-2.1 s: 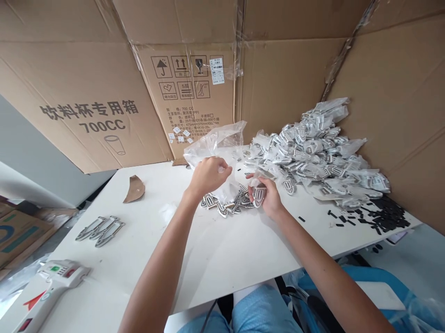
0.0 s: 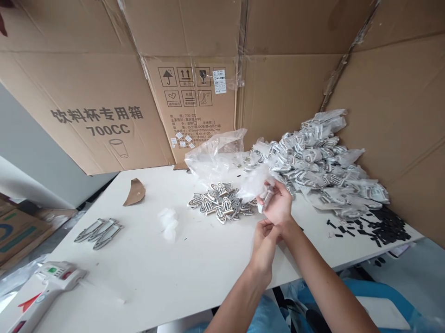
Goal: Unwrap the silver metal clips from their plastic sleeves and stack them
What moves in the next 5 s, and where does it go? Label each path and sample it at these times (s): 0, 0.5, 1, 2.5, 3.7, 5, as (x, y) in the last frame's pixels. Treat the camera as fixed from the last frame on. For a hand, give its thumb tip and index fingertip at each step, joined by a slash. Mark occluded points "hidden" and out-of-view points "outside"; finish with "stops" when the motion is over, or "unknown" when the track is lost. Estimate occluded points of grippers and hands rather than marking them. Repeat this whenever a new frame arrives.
left hand: (284, 221)/(277, 222) (288, 226)/(278, 227) (286, 226)/(277, 230) (282, 226)/(274, 226) (285, 226)/(276, 231) (288, 227)/(279, 236)

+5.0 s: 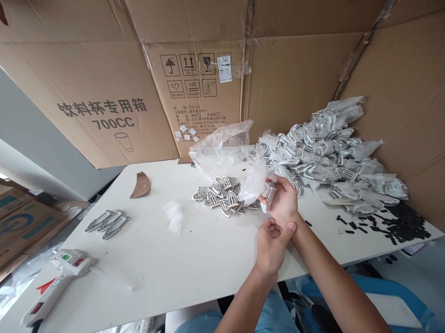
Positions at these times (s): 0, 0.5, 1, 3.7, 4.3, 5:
silver metal clip in plastic sleeve: (270, 193) (269, 193) (270, 193) (248, 191) (234, 172) (227, 166)
silver metal clip in plastic sleeve: hidden hidden hidden hidden (254, 198) (248, 182)
left hand: (296, 222)/(286, 231) (295, 220)/(285, 229) (296, 221)/(288, 229) (246, 198)/(251, 177) (240, 172)/(237, 174) (228, 164)/(226, 167)
right hand: (273, 175)/(274, 179) (272, 176)/(272, 179) (274, 175)/(274, 179) (239, 205)/(242, 205) (253, 188)/(251, 179) (250, 186)/(257, 176)

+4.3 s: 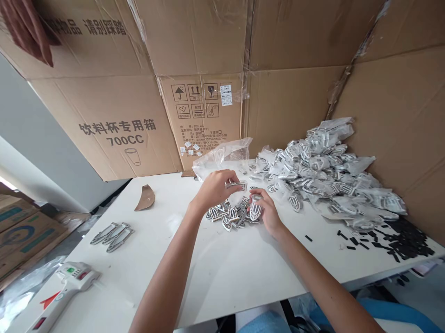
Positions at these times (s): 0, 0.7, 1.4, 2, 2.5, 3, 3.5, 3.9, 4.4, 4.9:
silver metal clip in plastic sleeve: (236, 186) (229, 180) (234, 186) hidden hidden hidden hidden hidden hidden hidden
silver metal clip in plastic sleeve: (255, 211) (249, 196) (253, 196) (258, 195) (252, 197) (251, 196) (235, 181) hidden hidden hidden
left hand: (241, 186)/(238, 188) (230, 178)/(228, 181) (230, 179)/(226, 181) (225, 173)/(227, 168) (239, 183)/(246, 185) (249, 196)/(249, 195) (240, 178)/(239, 181) (227, 167)/(227, 168) (224, 173)/(232, 175) (241, 180)/(240, 177)
right hand: (253, 201)/(252, 193) (251, 199)/(257, 190) (257, 194)/(259, 194) (255, 194)/(258, 188) (249, 200)/(252, 193) (250, 199)/(252, 195) (269, 191)/(271, 186) (278, 200)/(280, 192) (276, 198)/(280, 193) (273, 186)/(276, 185)

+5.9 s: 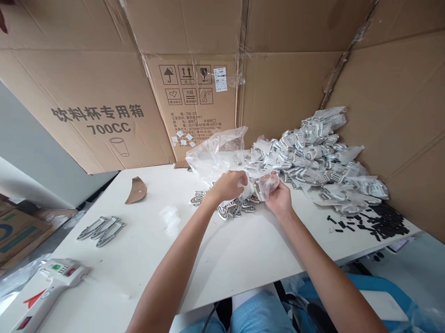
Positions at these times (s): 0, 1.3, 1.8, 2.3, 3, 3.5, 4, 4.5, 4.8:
silver metal clip in plastic sleeve: (266, 185) (262, 193) (251, 191) (266, 189) (255, 177) hidden hidden hidden hidden
silver metal clip in plastic sleeve: hidden hidden hidden hidden hidden (271, 177) (268, 180) (261, 183) (258, 183)
left hand: (240, 188)/(247, 188) (243, 185)/(241, 189) (247, 189)/(242, 194) (267, 202)/(258, 203) (246, 178)/(247, 182) (229, 167)/(230, 169) (233, 172)/(240, 171) (243, 177)/(247, 177) (252, 185)/(252, 188)
right hand: (272, 176)/(275, 174) (269, 175)/(268, 175) (247, 184)/(252, 200) (278, 172)/(275, 188) (270, 175)/(266, 181) (272, 188)/(270, 183) (265, 179)/(270, 179) (258, 185)/(264, 184) (255, 187)/(258, 184)

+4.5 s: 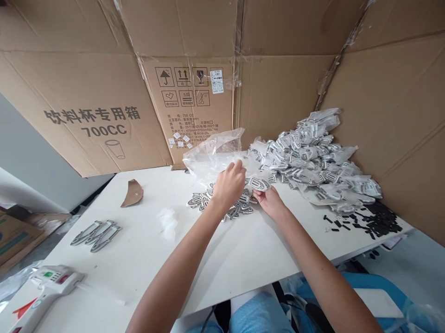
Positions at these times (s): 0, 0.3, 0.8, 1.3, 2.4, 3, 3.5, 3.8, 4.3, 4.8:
silver metal clip in plastic sleeve: (258, 184) (255, 184) (231, 168) hidden hidden hidden hidden hidden hidden hidden
silver metal clip in plastic sleeve: hidden hidden (267, 177) (268, 172) (252, 178) (247, 175) (247, 179) (247, 179) (245, 179) (242, 181)
left hand: (240, 178)/(244, 178) (249, 186)/(249, 189) (227, 170)/(223, 176) (225, 167)/(223, 172) (220, 163)/(224, 168) (215, 158)/(215, 162) (217, 160)/(216, 164) (226, 164)/(225, 166) (236, 178)/(243, 181) (238, 180)/(238, 183)
right hand: (255, 186)/(261, 185) (252, 187)/(255, 185) (267, 178)/(267, 175) (269, 175)/(269, 176) (256, 174)/(256, 179) (248, 180)/(251, 174) (247, 180)/(246, 181) (249, 178)/(248, 181) (246, 181)/(243, 184) (246, 183)/(239, 184)

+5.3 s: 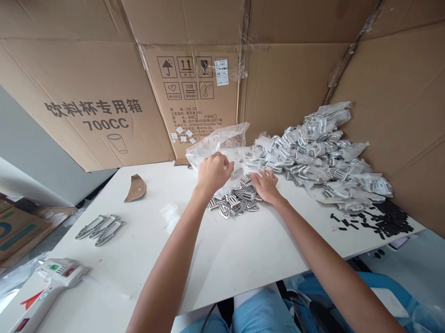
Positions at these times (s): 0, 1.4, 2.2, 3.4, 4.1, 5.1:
silver metal clip in plastic sleeve: hidden (267, 164) (270, 175) hidden hidden hidden
silver metal clip in plastic sleeve: hidden hidden hidden (298, 173) (276, 165) (256, 176)
left hand: (231, 163)/(228, 170) (230, 153)/(228, 154) (263, 176)/(255, 178) (228, 150)/(228, 155) (232, 153)/(226, 167) (241, 161)/(236, 168)
right hand: (253, 175)/(249, 176) (264, 169)/(271, 152) (284, 163)/(290, 162) (298, 174)/(297, 171) (271, 168)/(279, 160) (259, 176)/(257, 167)

